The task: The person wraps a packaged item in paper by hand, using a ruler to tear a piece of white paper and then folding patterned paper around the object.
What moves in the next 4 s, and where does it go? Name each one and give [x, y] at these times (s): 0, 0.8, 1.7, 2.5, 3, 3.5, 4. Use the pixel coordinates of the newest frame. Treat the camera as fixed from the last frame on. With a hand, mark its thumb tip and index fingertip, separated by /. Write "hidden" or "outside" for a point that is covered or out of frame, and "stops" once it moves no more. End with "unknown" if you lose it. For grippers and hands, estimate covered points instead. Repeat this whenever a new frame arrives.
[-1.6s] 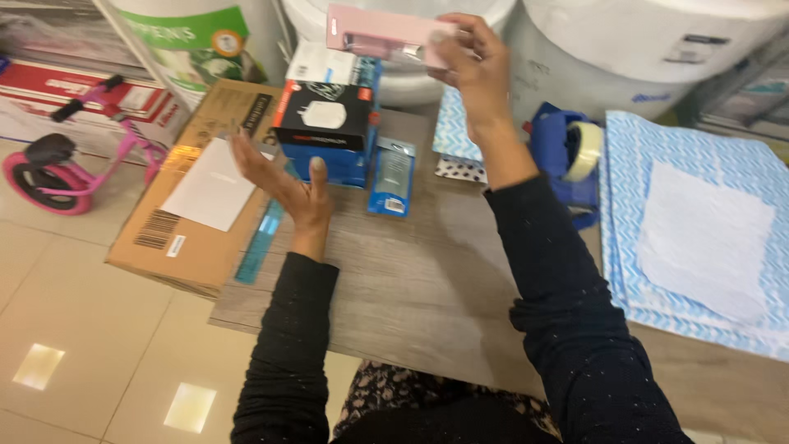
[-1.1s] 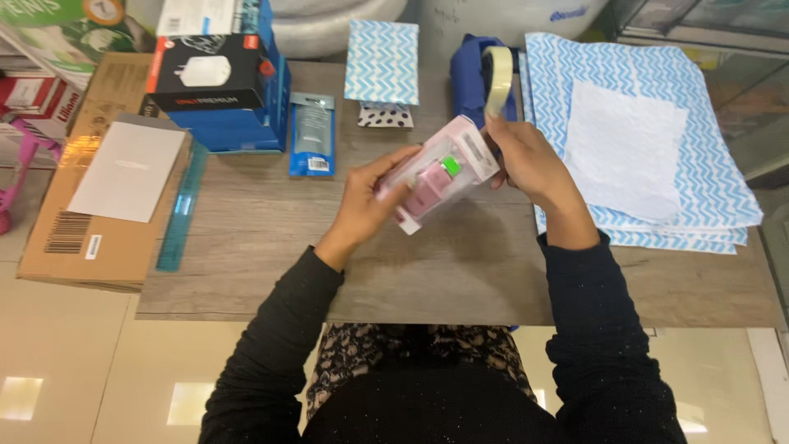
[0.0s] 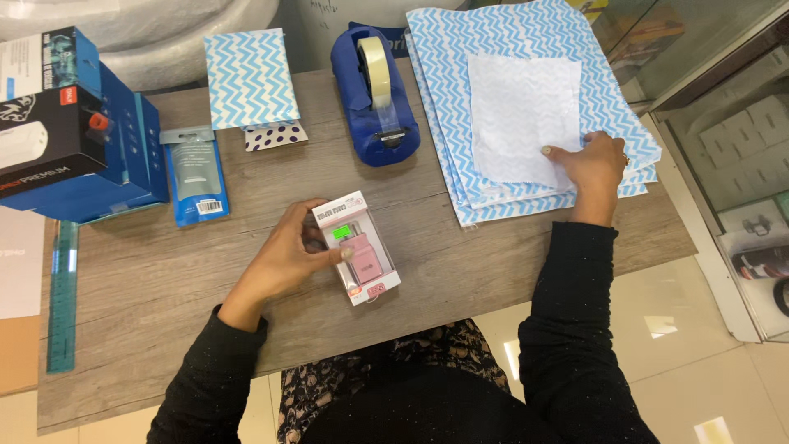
pink charger in clear retail box: [356, 248] [371, 249] [361, 286] [393, 237] [331, 276] [327, 298] [332, 294]
small rectangular wrapping paper sheet: hidden [483, 120] [402, 207] [271, 295] [319, 292] [324, 293] [325, 299]
torn scrap of white wrapping paper: [525, 120] [526, 108] [565, 100] stops
left hand: [349, 257]/[328, 205] [384, 239]/[385, 208] [321, 220]/[324, 229] [168, 259]/[190, 257] [225, 246]/[254, 234] [247, 260]/[228, 212] [262, 278]/[245, 221]
right hand: [548, 153]/[588, 140] [581, 127]/[586, 121] [617, 118]/[624, 111] [431, 290]/[415, 188] [391, 302]/[333, 231] [378, 310]/[324, 257] [359, 294]/[345, 205]

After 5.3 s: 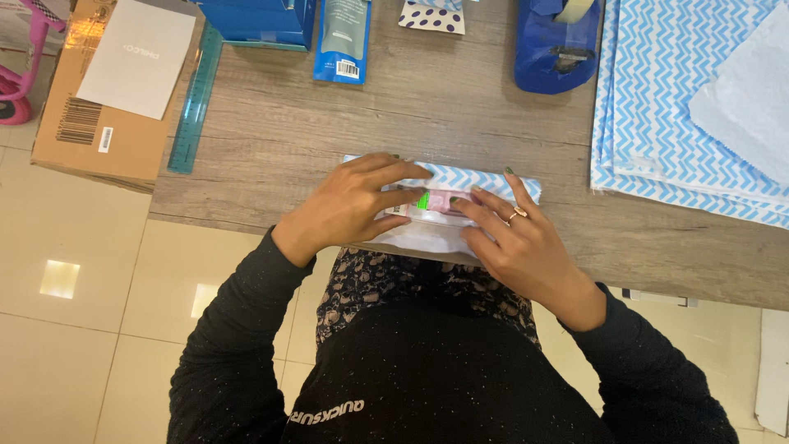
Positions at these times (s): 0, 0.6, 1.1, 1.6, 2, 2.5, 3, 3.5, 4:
pink charger in clear retail box: [440, 203] [445, 208] [473, 207] [573, 180] stops
small rectangular wrapping paper sheet: [438, 222] [442, 204] [433, 208] [374, 136] [500, 82] [629, 56] [619, 79] [598, 87] [584, 110]
torn scrap of white wrapping paper: [750, 101] [750, 101] [750, 101] [750, 101] [783, 91] [660, 99] [680, 89] [643, 96] hidden
left hand: [407, 218]/[420, 197] [420, 234]/[427, 210] [398, 165]/[410, 141] [309, 97]/[317, 85] [432, 82]/[430, 42] [564, 59]/[587, 79] [564, 81]/[550, 97] [530, 69]/[524, 56] [519, 63]/[520, 45]
right hand: [460, 234]/[468, 234] [458, 237]/[474, 232] [490, 244]/[511, 184] [613, 176]/[657, 130] [767, 113]/[780, 91] [580, 171]/[569, 137] [665, 108]/[695, 86] [664, 105]/[683, 73] [651, 113]/[666, 88]

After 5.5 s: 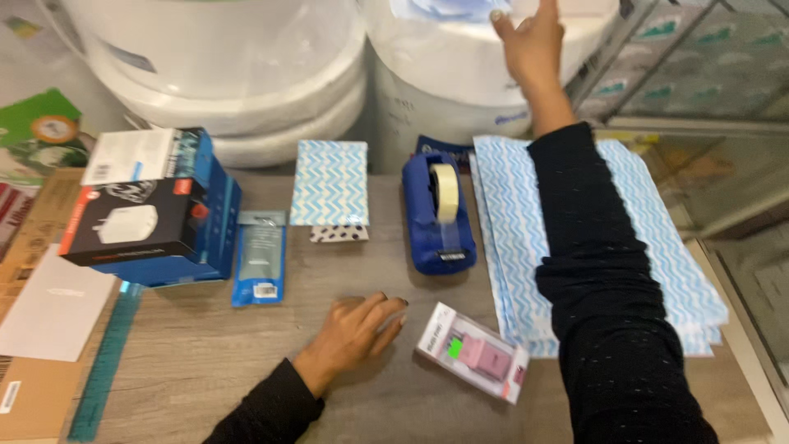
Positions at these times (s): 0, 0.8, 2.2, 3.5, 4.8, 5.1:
pink charger in clear retail box: [472, 353] [456, 355] [417, 323] [417, 323] [212, 372] [294, 395]
large blue chevron wrapping paper sheet: [604, 234] [604, 234] [607, 251] [778, 325] [515, 327] [494, 353]
left hand: [401, 317]/[399, 307] [440, 387]/[455, 333] [524, 347]/[533, 343] [547, 379]/[543, 327] [205, 435]/[165, 389] outside/[254, 400]
right hand: [495, 14]/outside [657, 308]/[737, 306] [674, 291]/[697, 285] outside outside outside

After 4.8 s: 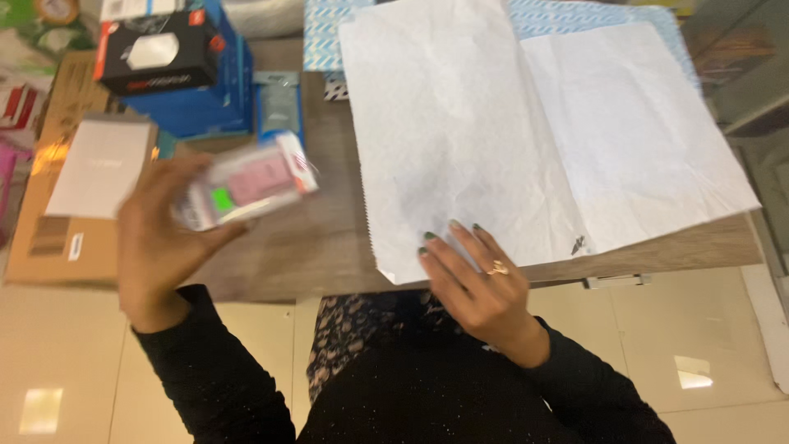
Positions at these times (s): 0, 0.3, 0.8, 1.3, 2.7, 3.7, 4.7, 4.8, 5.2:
pink charger in clear retail box: [247, 183] [321, 196] [397, 227] [386, 234] [391, 237] stops
large blue chevron wrapping paper sheet: [524, 142] [503, 177] stops
left hand: [248, 223]/[209, 171] [323, 240]/[287, 174] [386, 278]/[355, 183] [369, 281]/[344, 193] [356, 281]/[335, 214] [300, 248]/[280, 219] [289, 223]/[303, 213] [289, 213]/[303, 210] [295, 215]/[330, 240]
right hand: [425, 259]/[422, 255] [351, 345]/[363, 304] [512, 260]/[533, 186] [535, 250]/[562, 199] [409, 268]/[397, 211] stops

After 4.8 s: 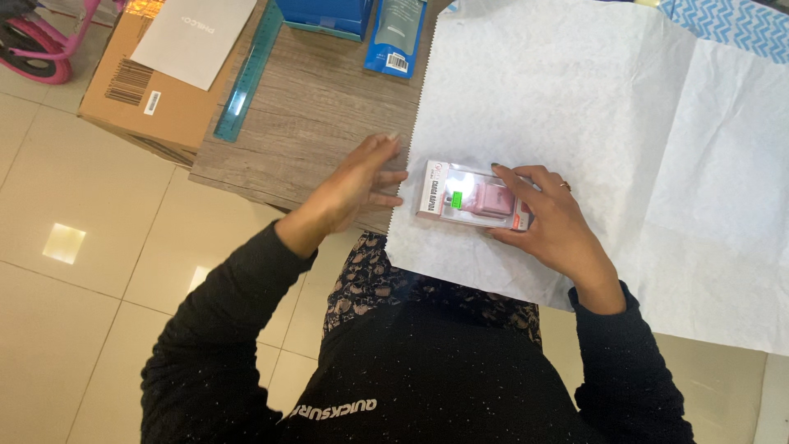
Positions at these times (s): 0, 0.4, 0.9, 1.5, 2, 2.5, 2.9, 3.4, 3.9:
pink charger in clear retail box: [473, 197] [475, 198] [476, 198] [474, 196] [478, 195] [480, 196] [483, 198] [779, 132] outside
left hand: [395, 134]/[397, 137] [393, 139]/[409, 178] [385, 140]/[413, 148] [419, 176]/[398, 129] [432, 185]/[423, 149] [435, 184]/[425, 148] [440, 226]/[464, 155] [508, 233]/[543, 200] [504, 264]/[532, 232]
right hand: [489, 234]/[494, 171] [492, 234]/[494, 170] [491, 233]/[495, 171] [488, 233]/[493, 170] [509, 240]/[527, 154] [518, 239]/[528, 176] [515, 253]/[544, 162] [738, 190]/outside outside

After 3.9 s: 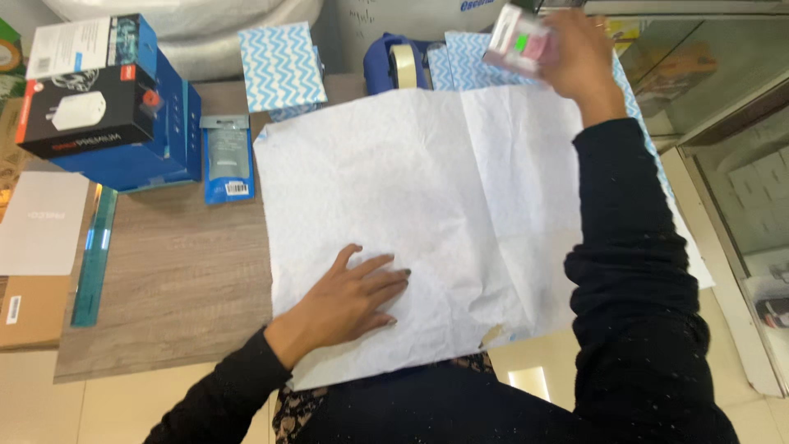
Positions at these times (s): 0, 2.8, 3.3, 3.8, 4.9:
pink charger in clear retail box: [524, 44] hidden hidden hidden [504, 98]
large blue chevron wrapping paper sheet: [462, 228] [434, 54] [411, 50] [373, 143] [375, 200]
left hand: [392, 323]/[404, 284] [58, 60]/[42, 57] outside [124, 144]/[177, 142] [247, 275]/[259, 278]

